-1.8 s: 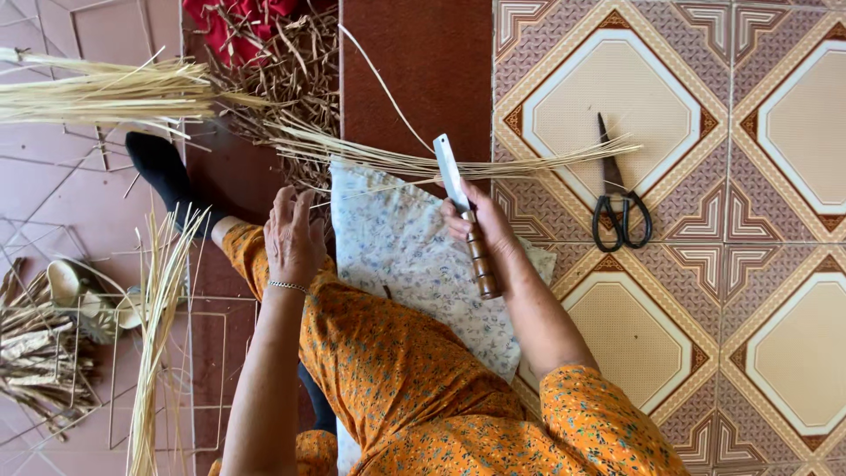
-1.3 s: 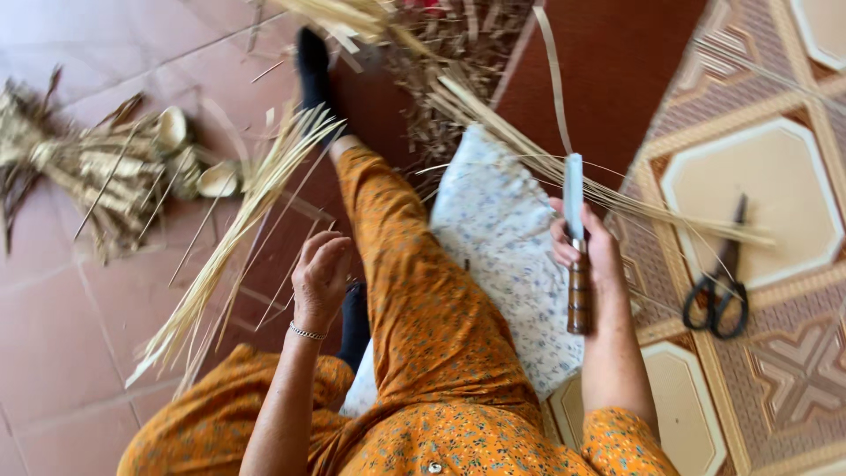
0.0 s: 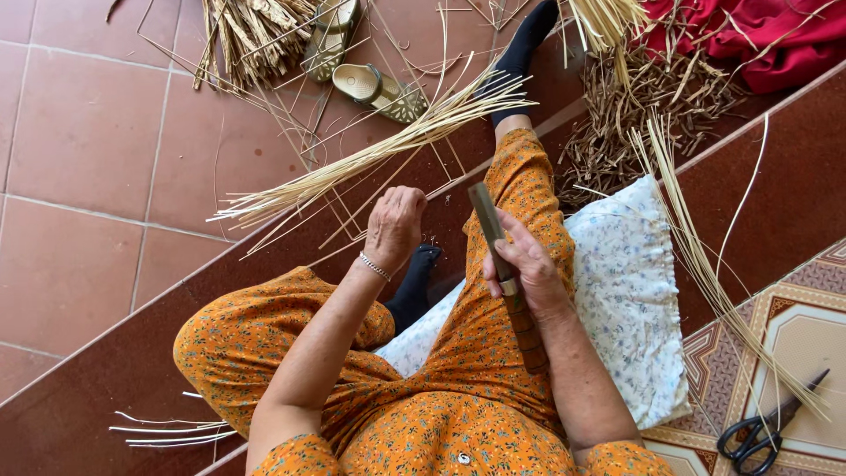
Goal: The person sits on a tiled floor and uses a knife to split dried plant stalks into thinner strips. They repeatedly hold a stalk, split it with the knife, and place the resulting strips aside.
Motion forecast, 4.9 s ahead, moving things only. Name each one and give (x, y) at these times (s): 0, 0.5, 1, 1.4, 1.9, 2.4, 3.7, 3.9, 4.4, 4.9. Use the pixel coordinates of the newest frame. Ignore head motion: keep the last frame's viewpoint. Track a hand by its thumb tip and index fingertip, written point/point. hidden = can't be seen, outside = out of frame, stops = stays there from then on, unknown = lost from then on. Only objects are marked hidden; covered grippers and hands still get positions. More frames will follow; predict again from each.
wooden-handled knife: (508, 279) (485, 289) (513, 282) (554, 274) (583, 262) (567, 277) (485, 287) (485, 286) (526, 274) (540, 275)
thin pale plant strip: (430, 196) (442, 237) (434, 247) (420, 252) (404, 250) (252, 222) (480, 208) (482, 211) (441, 225) (415, 235)
left hand: (418, 204)/(418, 204) (422, 247)/(419, 242) (388, 265)/(386, 264) (347, 275)/(345, 271) (325, 273)/(325, 270) (215, 192)/(200, 193) (413, 243)/(412, 238) (409, 251)/(409, 246) (360, 257)/(361, 254) (346, 261)/(347, 254)
right hand: (500, 243)/(490, 213) (470, 255)/(461, 231) (503, 244)/(498, 226) (551, 232)/(548, 214) (589, 218)/(585, 202) (565, 232)/(555, 209) (468, 249)/(458, 221) (470, 248)/(460, 226) (517, 229)/(510, 207) (532, 227)/(526, 202)

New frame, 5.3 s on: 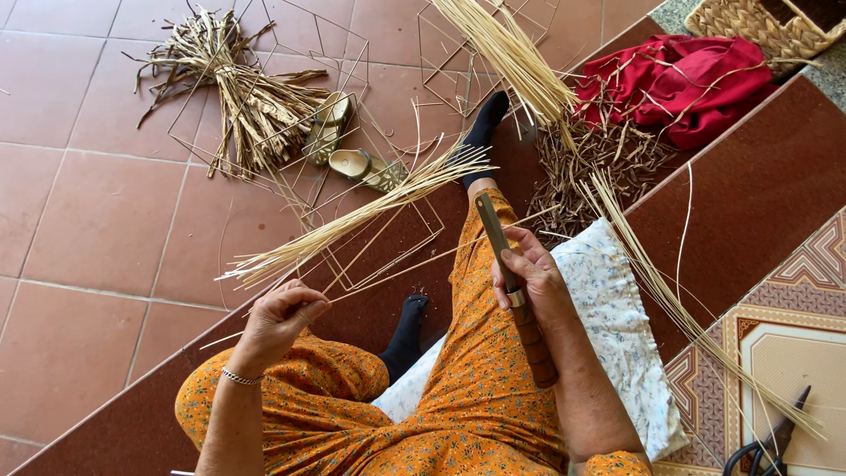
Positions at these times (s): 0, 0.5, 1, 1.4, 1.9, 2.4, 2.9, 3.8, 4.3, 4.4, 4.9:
wooden-handled knife: (516, 292) (530, 279) (453, 296) (460, 290) (462, 288) (477, 288) (476, 287) (478, 289) (426, 300) (433, 299) (458, 280)
thin pale plant strip: (389, 278) (297, 274) (603, 270) (667, 323) hidden hidden hidden hidden hidden hidden hidden
thin pale plant strip: hidden hidden hidden hidden hidden hidden hidden (357, 213) (427, 230) (433, 235) (438, 234)
left hand: (324, 308)/(324, 304) (285, 274)/(288, 266) (574, 267)/(584, 264) (631, 284)/(639, 291) (606, 293)/(628, 288) (355, 251)/(351, 249) (351, 222)/(346, 218) (345, 234)/(342, 232) (387, 274)/(387, 261) (381, 278)/(381, 266) (385, 284)/(385, 269)
right hand: (506, 251)/(499, 234) (535, 242)/(529, 226) (450, 258)/(444, 249) (458, 262)/(450, 245) (461, 260)/(456, 243) (466, 252)/(460, 237) (465, 254)/(460, 238) (464, 256)/(455, 237) (408, 274)/(395, 249) (417, 271)/(403, 253) (446, 253)/(437, 237)

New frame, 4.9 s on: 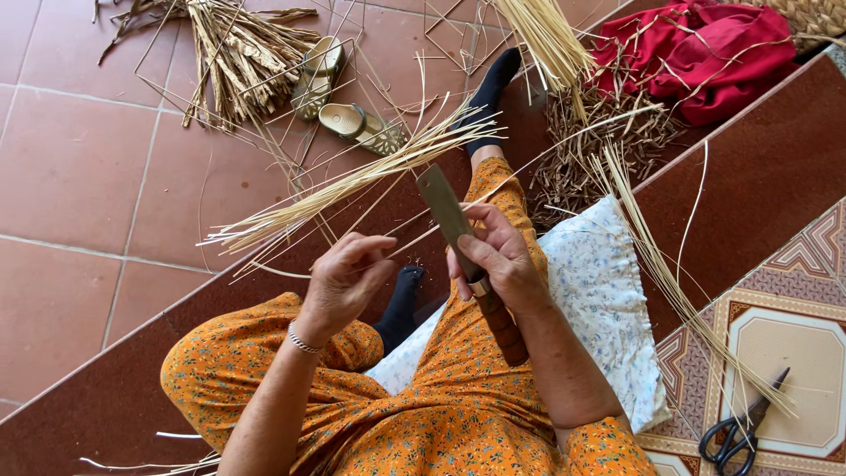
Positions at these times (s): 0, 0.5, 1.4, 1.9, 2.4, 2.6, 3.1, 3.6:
wooden-handled knife: (473, 268) (484, 272) (525, 259) (567, 245) (568, 238) (568, 239) (584, 250) (604, 215)
thin pale plant strip: (456, 216) (454, 229) (411, 246) (389, 250) (408, 242) (408, 241) (384, 214) (432, 200)
left hand: (391, 265)/(393, 249) (411, 261)/(411, 254) (380, 264)/(381, 254) (375, 264)/(378, 245) (427, 250)/(421, 227) (422, 245)/(419, 234) (333, 212)/(327, 214) (278, 266)/(259, 258)
right hand: (464, 238)/(455, 218) (475, 242)/(465, 216) (522, 224)/(514, 206) (569, 207)/(564, 188) (577, 200)/(564, 174) (580, 201)/(564, 175) (605, 183)/(580, 162) (631, 166)/(603, 148)

